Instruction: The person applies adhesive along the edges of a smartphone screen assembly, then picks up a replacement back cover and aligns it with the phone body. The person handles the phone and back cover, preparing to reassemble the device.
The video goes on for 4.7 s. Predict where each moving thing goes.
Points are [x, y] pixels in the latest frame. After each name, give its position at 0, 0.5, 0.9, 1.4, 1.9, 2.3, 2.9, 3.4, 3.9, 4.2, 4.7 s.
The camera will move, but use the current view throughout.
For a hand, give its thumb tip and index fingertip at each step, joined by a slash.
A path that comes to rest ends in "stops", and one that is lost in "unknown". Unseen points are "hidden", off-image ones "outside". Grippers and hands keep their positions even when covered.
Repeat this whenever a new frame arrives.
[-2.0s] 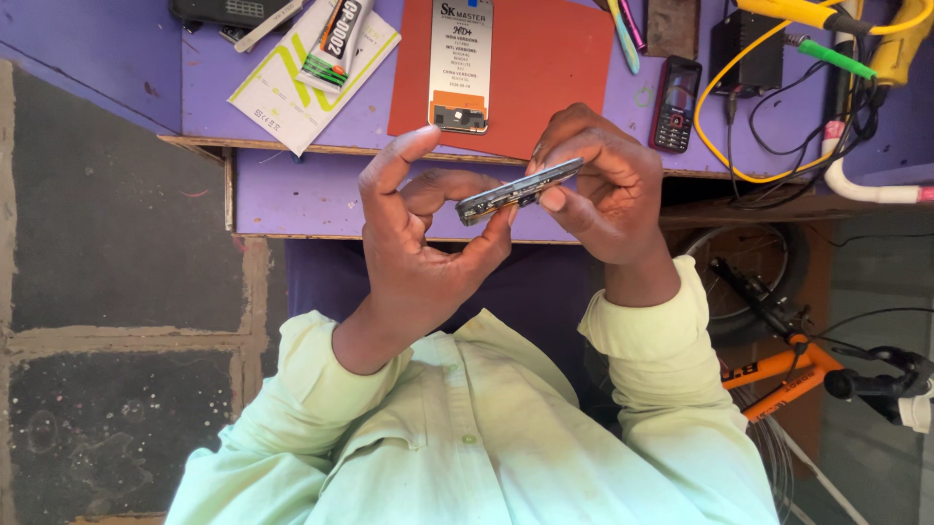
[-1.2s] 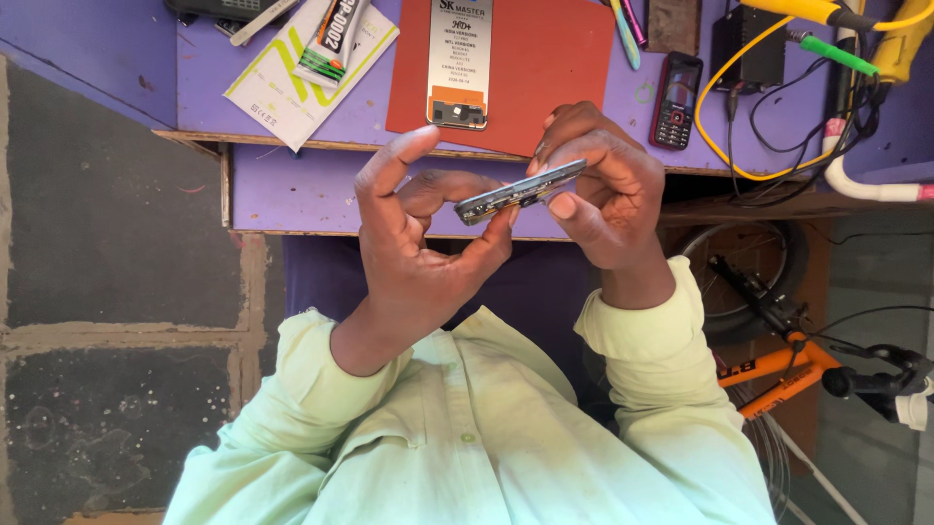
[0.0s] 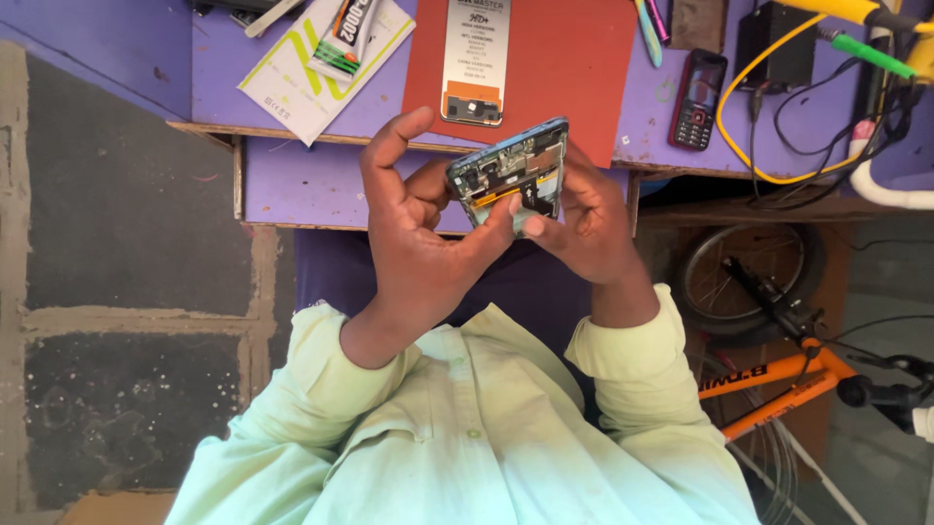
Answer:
opened smartphone body: [512, 181] [526, 262] [483, 277] [468, 285] [368, 172] [378, 181] [396, 157] [426, 115] [438, 105] [429, 100] [420, 89]
left hand: [512, 208]/[427, 131] [416, 195]/[449, 158] [448, 271]/[505, 184] [459, 302]/[502, 212] [374, 180]/[352, 140] [387, 185]/[368, 148] [403, 158]/[392, 87] [433, 112]/[433, 62] [443, 95]/[458, 50] [433, 90]/[451, 45] [424, 80]/[438, 37]
right hand: [530, 226]/[521, 185] [534, 283]/[501, 267] [511, 303]/[458, 269] [497, 315]/[465, 296] [556, 146]/[558, 136] [532, 58]/[540, 58] outside outside outside outside [526, 40]/[543, 45]

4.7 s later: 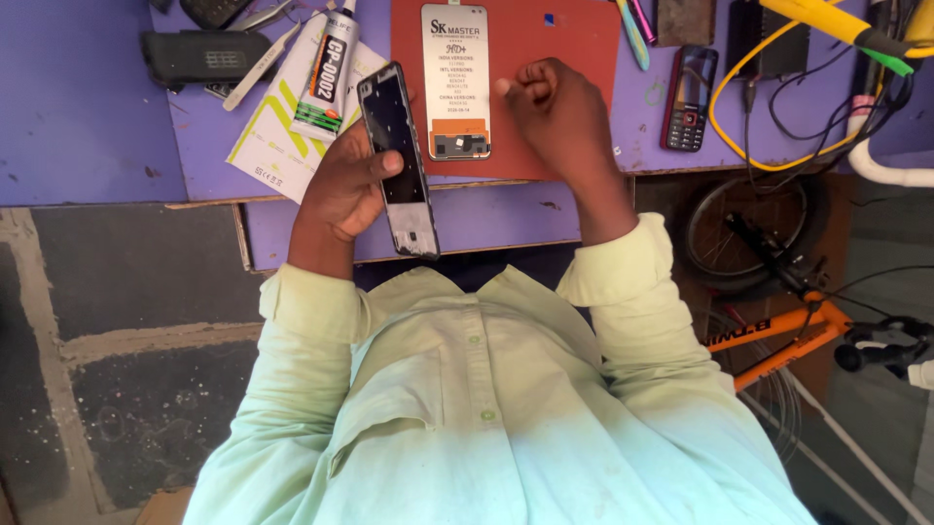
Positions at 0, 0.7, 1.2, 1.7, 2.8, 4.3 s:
opened smartphone body: [398, 160] [410, 174] [415, 174] [407, 142] [417, 132] [419, 155]
SK Master replacement phone screen: [457, 82] [456, 81] [459, 75] [580, 65] [626, 109] [455, 127]
left hand: [400, 161]/[412, 98] [415, 174]/[425, 123] [420, 176]/[417, 120] [392, 127]/[388, 108] [342, 125]/[420, 76] [371, 146]/[410, 83]
right hand: [503, 86]/[520, 86] [448, 97]/[506, 96] [463, 82]/[473, 74] [627, 54]/[586, 47] [559, 220]/[636, 87] [414, 205]/[495, 97]

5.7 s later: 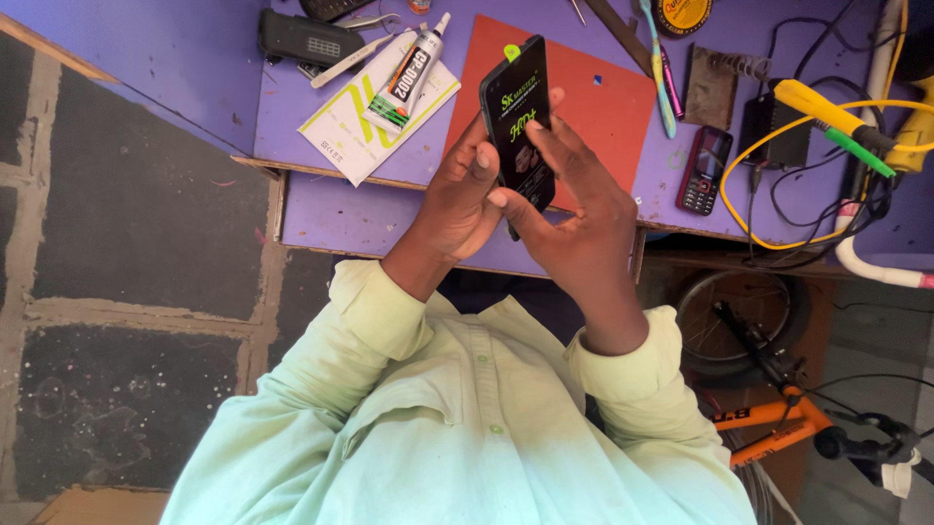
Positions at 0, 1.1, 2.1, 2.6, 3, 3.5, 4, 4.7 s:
opened smartphone body: [493, 143] [540, 177] [559, 237] [563, 238] [567, 245] [576, 258] stops
SK Master replacement phone screen: [521, 131] [540, 174] [559, 242] [563, 244] [565, 251] [573, 265] stops
left hand: [482, 149]/[529, 86] [529, 171]/[551, 155] [545, 259]/[554, 234] [551, 261]/[560, 235] [551, 260]/[562, 224] [546, 240]/[552, 207] [541, 247]/[556, 221] [545, 253]/[552, 220]
right hand: [488, 197]/[537, 122] [506, 227]/[557, 172] [607, 222]/[598, 204] [608, 222]/[603, 207] [619, 231]/[615, 215] [621, 237]/[622, 222] [619, 242]/[619, 229] [616, 244]/[617, 228]

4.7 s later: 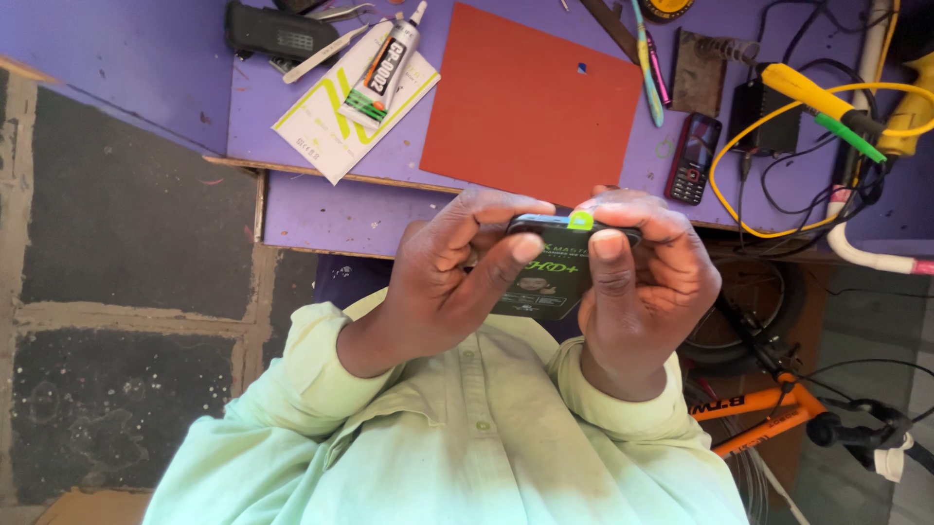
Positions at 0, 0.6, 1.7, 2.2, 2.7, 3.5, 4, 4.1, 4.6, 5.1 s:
opened smartphone body: [560, 262] [544, 261] [490, 199] [504, 207] [505, 202] [538, 168] [473, 162] [463, 155] [474, 164] [480, 166]
SK Master replacement phone screen: [556, 268] [544, 267] [486, 199] [500, 206] [502, 202] hidden hidden hidden hidden hidden
left hand: [529, 252]/[536, 217] [529, 261]/[531, 219] [436, 167]/[437, 146] [445, 158]/[463, 140] [462, 151]/[471, 143] [510, 196]/[475, 141] [496, 183]/[483, 157] [490, 177]/[476, 152] [499, 186]/[490, 164] [502, 192]/[496, 163]
right hand: [601, 241]/[604, 224] [603, 271]/[608, 217] [542, 308]/[558, 265] [542, 308]/[565, 279] [540, 269]/[542, 267] [604, 225]/[609, 213] [556, 251]/[543, 218] [593, 253]/[549, 214] [570, 238]/[541, 231] [549, 265]/[539, 230]

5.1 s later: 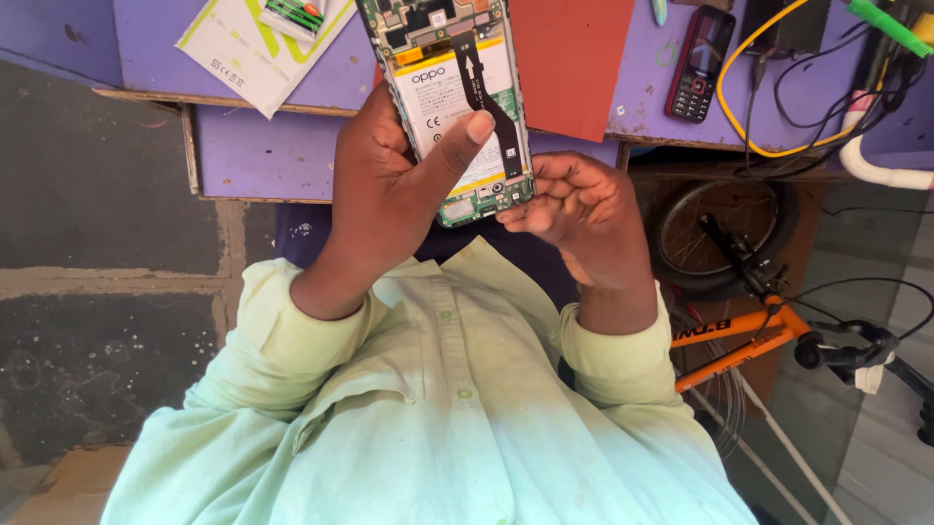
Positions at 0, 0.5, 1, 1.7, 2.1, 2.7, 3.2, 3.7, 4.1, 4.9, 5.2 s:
opened smartphone body: [451, 93] [454, 100] [465, 102] [492, 111] [489, 128] [479, 192] [475, 287] [456, 326] [450, 373] [451, 396] [446, 389]
SK Master replacement phone screen: hidden hidden hidden hidden hidden [470, 164] [471, 275] [457, 313] [445, 364] [444, 392] [439, 382]
left hand: [479, 126]/[470, 88] [482, 133]/[469, 108] [493, 134]/[474, 105] [513, 174]/[487, 144] [517, 208]/[490, 163] [525, 252]/[509, 191] [515, 293]/[502, 231] [506, 307]/[503, 251] [493, 333]/[503, 290] [507, 347]/[489, 326] [508, 349]/[487, 315]
right hand: [537, 213]/[525, 170] [552, 182]/[525, 176] [544, 185]/[527, 172] [538, 221]/[534, 191] [548, 229]/[546, 205] [561, 237]/[561, 214] [550, 251]/[551, 222] [559, 251]/[548, 229] [565, 271]/[555, 236] [578, 284]/[558, 265] [577, 279]/[554, 260]

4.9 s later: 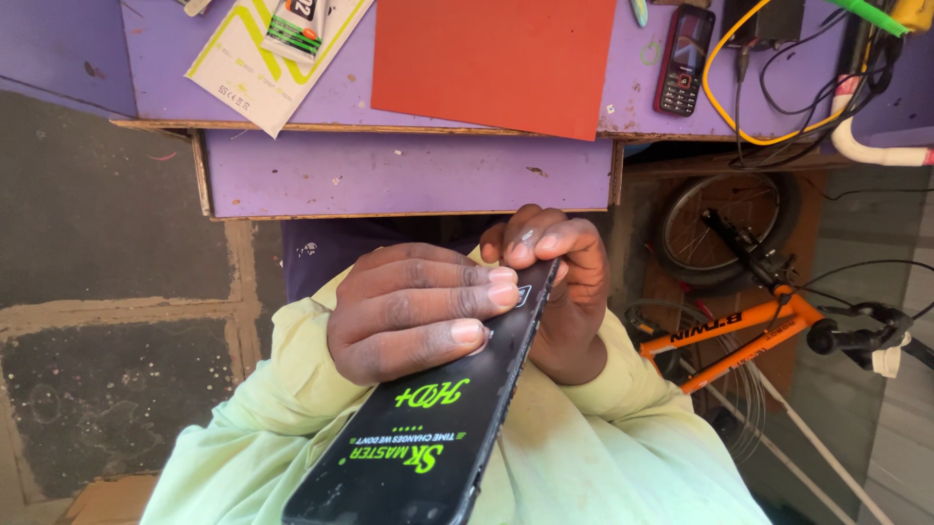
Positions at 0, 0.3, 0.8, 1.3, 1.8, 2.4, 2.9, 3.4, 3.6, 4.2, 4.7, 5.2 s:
opened smartphone body: [441, 394] [435, 386] [396, 179] [414, 152] [421, 131] [423, 129] [429, 128] [449, 131] [448, 130] [479, 110] [502, 87] [469, 53]
left hand: [492, 343]/[468, 321] [493, 344]/[465, 310] [435, 194]/[411, 170] [440, 149]/[422, 115] [457, 148]/[416, 69] [482, 134]/[462, 86] [491, 135]/[476, 95] [503, 138]/[475, 75] [506, 137]/[477, 71] [515, 124]/[513, 29] [529, 112]/[551, 63] [489, 61]/[482, 21]
right hand: [561, 277]/[541, 260] [560, 272]/[537, 256] [533, 223]/[530, 174] [508, 182]/[540, 158] [540, 161]/[548, 143] [535, 146]/[547, 138] [554, 151]/[551, 139] [541, 148]/[577, 142] [546, 153]/[571, 150] [579, 169]/[592, 160] [556, 182]/[570, 178] [616, 185]/[615, 172]

